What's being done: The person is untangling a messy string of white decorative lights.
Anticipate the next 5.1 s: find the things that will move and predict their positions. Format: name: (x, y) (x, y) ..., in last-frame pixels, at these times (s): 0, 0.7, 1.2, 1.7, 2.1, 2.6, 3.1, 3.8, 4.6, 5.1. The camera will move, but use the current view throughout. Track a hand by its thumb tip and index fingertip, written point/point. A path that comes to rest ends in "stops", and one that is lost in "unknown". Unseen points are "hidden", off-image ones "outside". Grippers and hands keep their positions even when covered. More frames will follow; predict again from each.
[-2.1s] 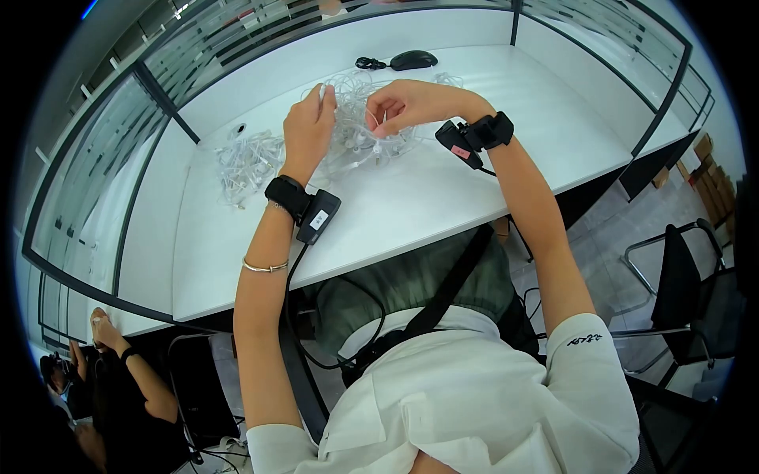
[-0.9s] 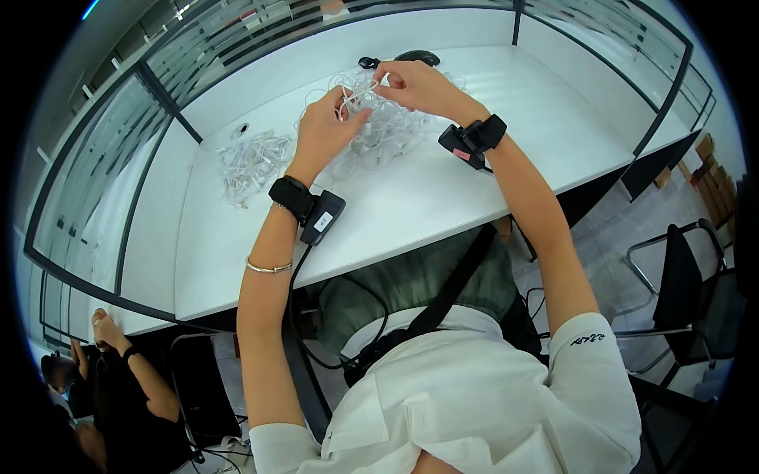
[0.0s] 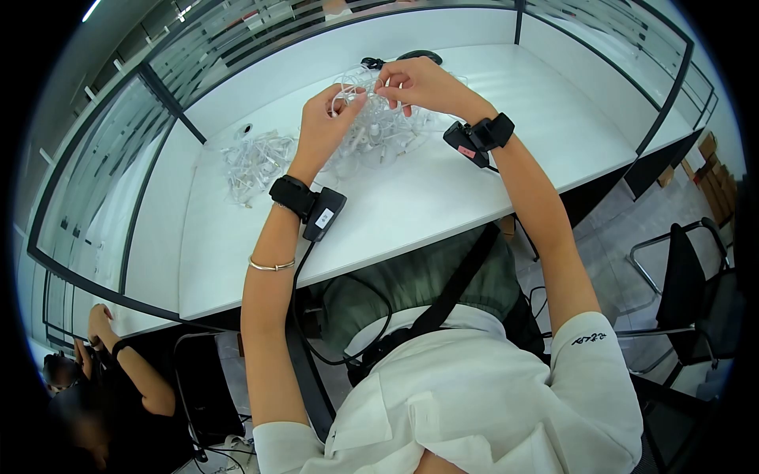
left hand: (365, 101)/(362, 98) (372, 112)/(360, 95) (358, 104)/(357, 95) (350, 104)/(348, 90) (349, 106)/(349, 93) (349, 103)/(347, 93) (345, 102)/(344, 93) (345, 103)/(347, 89) (351, 100)/(341, 85) (369, 108)/(361, 94)
right hand: (380, 93)/(382, 94) (376, 81)/(380, 88) (393, 63)/(397, 64) (668, 120)/(680, 68) unknown

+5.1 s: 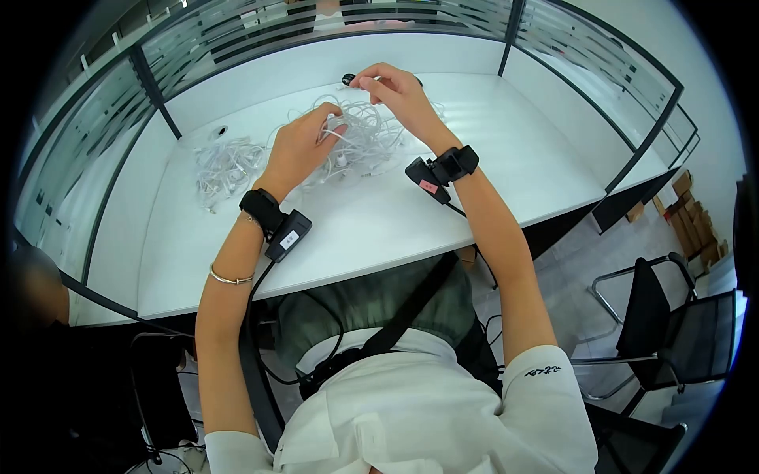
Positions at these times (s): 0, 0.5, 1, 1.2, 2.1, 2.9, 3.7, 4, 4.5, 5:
large tangle of white cords: (359, 136) (344, 137) (346, 141) (348, 143) (347, 137) (339, 132) (347, 139) stops
left hand: (342, 128)/(337, 114) (311, 107)/(309, 103) (318, 106)/(319, 120) (338, 121)/(330, 127) (331, 120)/(323, 111) (307, 101)/(307, 99) (318, 118)/(324, 97) (325, 109)/(326, 97) (325, 112)/(327, 101) (333, 132)/(342, 106)
right hand: (362, 83)/(356, 87) (348, 109)/(348, 105) (347, 125)/(345, 107) (346, 124)/(345, 111) (394, 58)/(389, 64) (373, 83)/(365, 76) (386, 61)/(374, 50) (388, 59)/(367, 60) (353, 85)/(353, 70) (357, 82)/(354, 71)

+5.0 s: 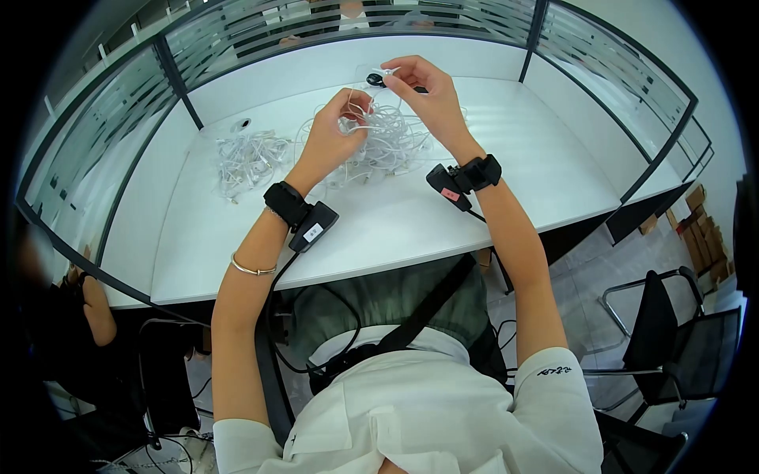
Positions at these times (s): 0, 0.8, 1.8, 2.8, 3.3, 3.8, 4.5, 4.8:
left hand: (361, 129)/(371, 104) (351, 117)/(349, 79) (345, 112)/(347, 90) (359, 110)/(361, 104) (355, 113)/(362, 103) (343, 104)/(350, 96) (345, 106)/(351, 98) (352, 114)/(357, 106)
right hand: (387, 81)/(384, 71) (370, 109)/(363, 67) (368, 117)/(365, 105) (384, 107)/(379, 105) (377, 112)/(371, 97) (377, 111)/(368, 89) (367, 122)/(366, 115) (405, 76)/(399, 80)

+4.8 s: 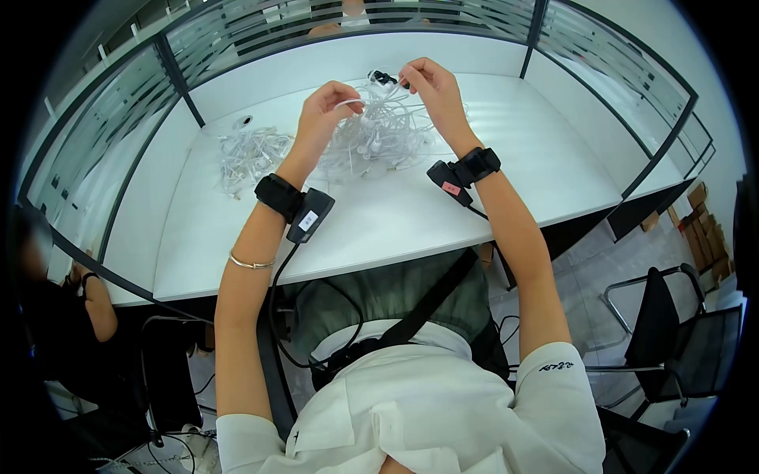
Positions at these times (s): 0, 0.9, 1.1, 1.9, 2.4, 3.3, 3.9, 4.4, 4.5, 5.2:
left hand: (352, 109)/(357, 101) (378, 119)/(369, 97) (379, 123)/(375, 98) (369, 111)/(373, 108) (361, 103)/(367, 102) (368, 113)/(366, 107) (373, 122)/(372, 107) (361, 113)/(358, 100) (359, 109)/(356, 99) (363, 115)/(363, 105)
right hand: (404, 71)/(399, 75) (395, 83)/(409, 83) (385, 95)/(394, 92) (383, 109)/(386, 111) (432, 54)/(429, 56) (443, 47)/(436, 45) (399, 72)/(392, 74) (378, 102)/(381, 102) (379, 99)/(382, 99) (388, 78)/(384, 84)

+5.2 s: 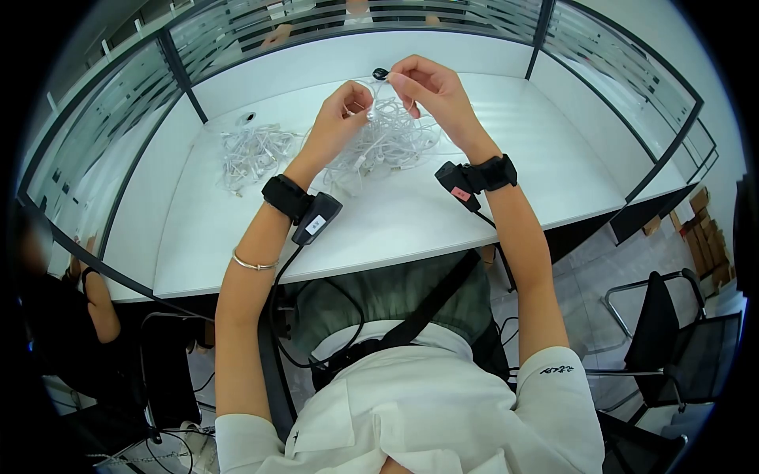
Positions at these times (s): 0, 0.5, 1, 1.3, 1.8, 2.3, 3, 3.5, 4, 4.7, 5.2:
left hand: (369, 114)/(369, 104) (371, 111)/(374, 104) (369, 113)/(370, 101) (379, 118)/(375, 101) (374, 118)/(378, 101) (362, 106)/(359, 90) (370, 103)/(363, 90) (377, 111)/(375, 97) (363, 100)/(359, 90) (347, 90)/(337, 82) (373, 121)/(382, 93)
right hand: (396, 77)/(391, 83) (382, 104)/(382, 107) (381, 113)/(392, 112) (382, 107)/(389, 104) (392, 91)/(380, 101) (386, 99)/(379, 103) (376, 114)/(374, 112) (396, 85)/(397, 84) (456, 56)/(452, 60) (511, 52)/(502, 52) (518, 50)/(508, 55)

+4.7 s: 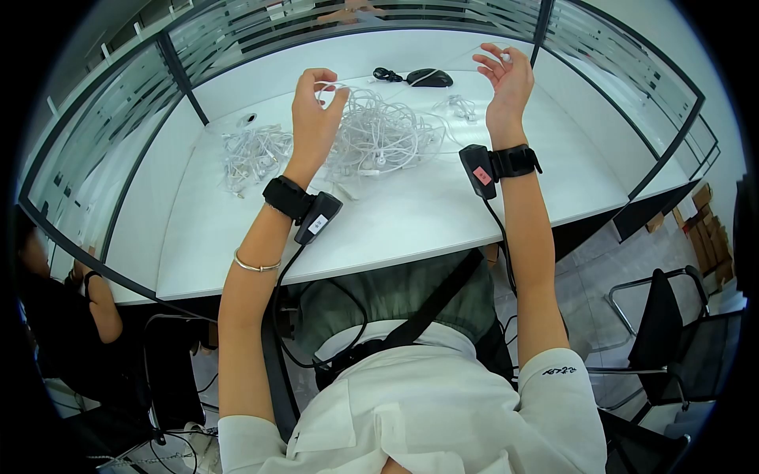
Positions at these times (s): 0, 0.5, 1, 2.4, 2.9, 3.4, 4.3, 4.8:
large tangle of white cords: (376, 134) (384, 138) (386, 141) (369, 144) (371, 142) (375, 142) (375, 143) (365, 151)
left hand: (348, 89)/(338, 81) (374, 119)/(383, 91) (371, 135)/(376, 120) (350, 113)/(349, 106) (349, 116)/(351, 102) (349, 127)/(363, 109) (354, 125)/(352, 116) (349, 126)/(351, 120)
right hand: (512, 49)/(502, 49) (519, 47)/(509, 52) (487, 39)/(481, 50) (382, 119)/(377, 127) (376, 128)/(380, 127) (380, 108)/(385, 110) (382, 101)/(386, 103) (381, 144)/(387, 142)

